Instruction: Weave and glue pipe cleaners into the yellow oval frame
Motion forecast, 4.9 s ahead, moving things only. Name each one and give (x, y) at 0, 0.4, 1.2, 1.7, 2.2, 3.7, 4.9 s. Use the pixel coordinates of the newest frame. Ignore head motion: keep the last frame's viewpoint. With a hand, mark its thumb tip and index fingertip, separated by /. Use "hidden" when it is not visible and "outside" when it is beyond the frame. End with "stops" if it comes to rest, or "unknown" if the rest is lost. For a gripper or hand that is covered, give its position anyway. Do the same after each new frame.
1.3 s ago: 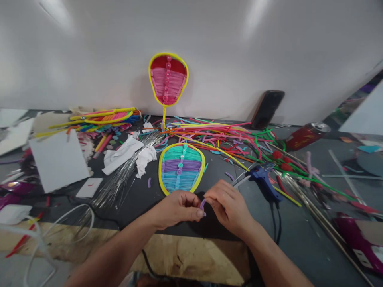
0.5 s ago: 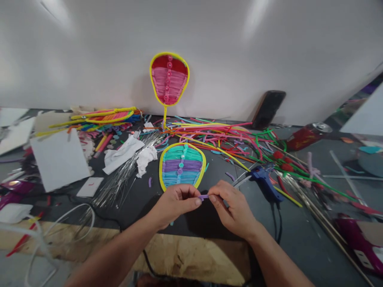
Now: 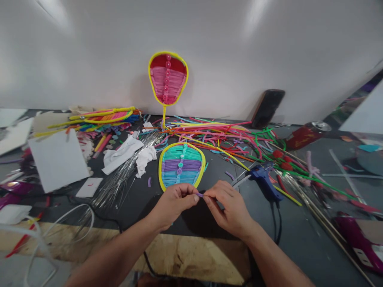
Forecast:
short purple pipe cleaner: (200, 195) (202, 197) (199, 194) (202, 205) (197, 193) (217, 261) (210, 275)
left hand: (201, 198)/(198, 199) (203, 200)/(200, 200) (201, 192)/(196, 196) (205, 209)/(197, 210) (199, 195)/(195, 199) (215, 266)/(213, 263) (197, 285)/(209, 266)
right hand: (206, 198)/(203, 201) (208, 199)/(207, 206) (204, 197)/(200, 201) (205, 199)/(200, 198) (203, 198)/(200, 198) (224, 175)/(219, 180) (226, 151)/(224, 146)

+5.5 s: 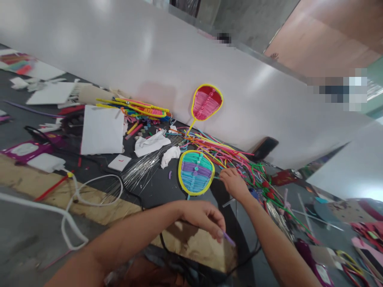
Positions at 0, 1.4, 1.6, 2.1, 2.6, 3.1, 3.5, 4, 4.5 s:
short purple pipe cleaner: (228, 238) (192, 153) (194, 153) (208, 159) (215, 165) (212, 157) (204, 150) (215, 175) (221, 185)
teal and purple woven fan with yellow frame: (196, 172) (196, 172) (196, 172) (201, 196) (202, 196) (203, 193) (200, 189) stops
left hand: (225, 236)/(222, 236) (191, 155)/(188, 158) (192, 156)/(190, 158) (210, 162)/(209, 163) (216, 167)/(216, 168) (215, 162)/(213, 161) (206, 154)/(201, 156) (218, 174)/(212, 178) (222, 184)/(217, 187)
right hand: (223, 177)/(220, 178) (220, 210)/(217, 214) (223, 185)/(220, 178) (220, 178)/(215, 172) (222, 178)/(217, 172) (223, 176)/(217, 170) (218, 171)/(210, 163) (238, 171)/(237, 182) (226, 188)/(221, 188)

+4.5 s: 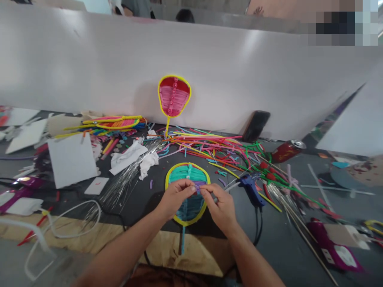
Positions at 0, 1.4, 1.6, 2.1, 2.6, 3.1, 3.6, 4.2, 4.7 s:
left hand: (197, 187)/(195, 191) (193, 189)/(192, 192) (200, 197)/(197, 199) (199, 194)/(194, 199) (195, 190)/(193, 194) (195, 192)/(193, 198) (195, 190)/(196, 195) (197, 193)/(194, 200) (196, 193)/(194, 196)
right hand: (203, 191)/(198, 191) (197, 197)/(197, 187) (203, 192)/(198, 194) (200, 197)/(195, 192) (196, 197)/(194, 188) stops

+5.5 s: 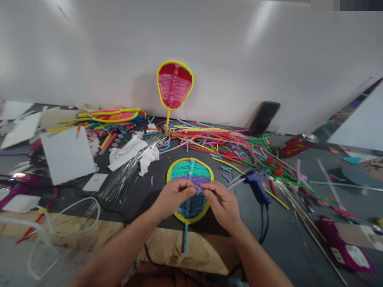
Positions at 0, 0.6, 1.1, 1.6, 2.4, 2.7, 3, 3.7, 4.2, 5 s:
left hand: (199, 189)/(196, 195) (197, 194)/(196, 197) (198, 190)/(196, 194) (201, 201)/(197, 202) (199, 189)/(195, 194) (198, 188)/(196, 193) (199, 189)/(198, 192) stops
right hand: (205, 191)/(200, 188) (204, 191)/(203, 196) (203, 192)/(201, 198) (203, 198)/(202, 205) (201, 195)/(199, 187) (199, 195)/(195, 190) (201, 193)/(196, 190) (201, 197)/(198, 193) (202, 195)/(196, 195) (203, 193)/(198, 188)

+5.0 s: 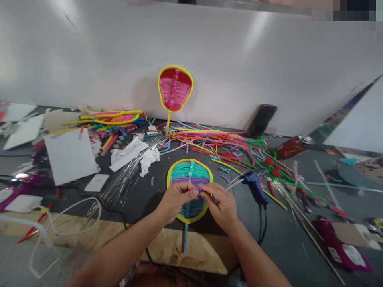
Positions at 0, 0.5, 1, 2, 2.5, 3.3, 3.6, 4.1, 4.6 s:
short purple pipe cleaner: (199, 190) (197, 188) (193, 181) (185, 178) (188, 177) (190, 177) (190, 177) (190, 178) (191, 182)
blue hot glue gun: (254, 184) (254, 184) (256, 183) (261, 187) (225, 194) (222, 195) (222, 196) (221, 196) (234, 186)
left hand: (200, 190)/(197, 194) (200, 189)/(198, 193) (193, 182)/(191, 182) (187, 177)/(183, 179) (189, 177)/(187, 170) (191, 178)/(189, 177) (191, 178)/(189, 174) (191, 177)/(189, 176) (191, 183)/(189, 181)
right hand: (202, 192)/(198, 187) (202, 192)/(197, 187) (256, 185)/(254, 176) (252, 185)/(246, 189) (217, 200)/(212, 202) (213, 201)/(213, 180) (212, 201)/(213, 180) (213, 201)/(213, 180) (223, 190)/(225, 172)

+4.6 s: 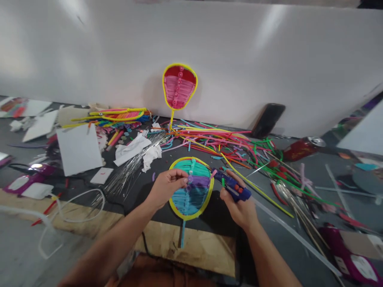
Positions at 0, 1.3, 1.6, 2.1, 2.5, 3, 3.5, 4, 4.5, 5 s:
short purple pipe cleaner: (190, 179) (185, 193) (186, 192) (188, 190) (189, 197) stops
left hand: (190, 181)/(188, 178) (187, 196)/(181, 192) (188, 193)/(183, 190) (186, 191)/(185, 190) (188, 199)/(188, 196) (189, 198)/(190, 196) (190, 199)/(191, 197) (187, 199)/(191, 195) (190, 196)/(190, 197) (181, 194)/(185, 191)

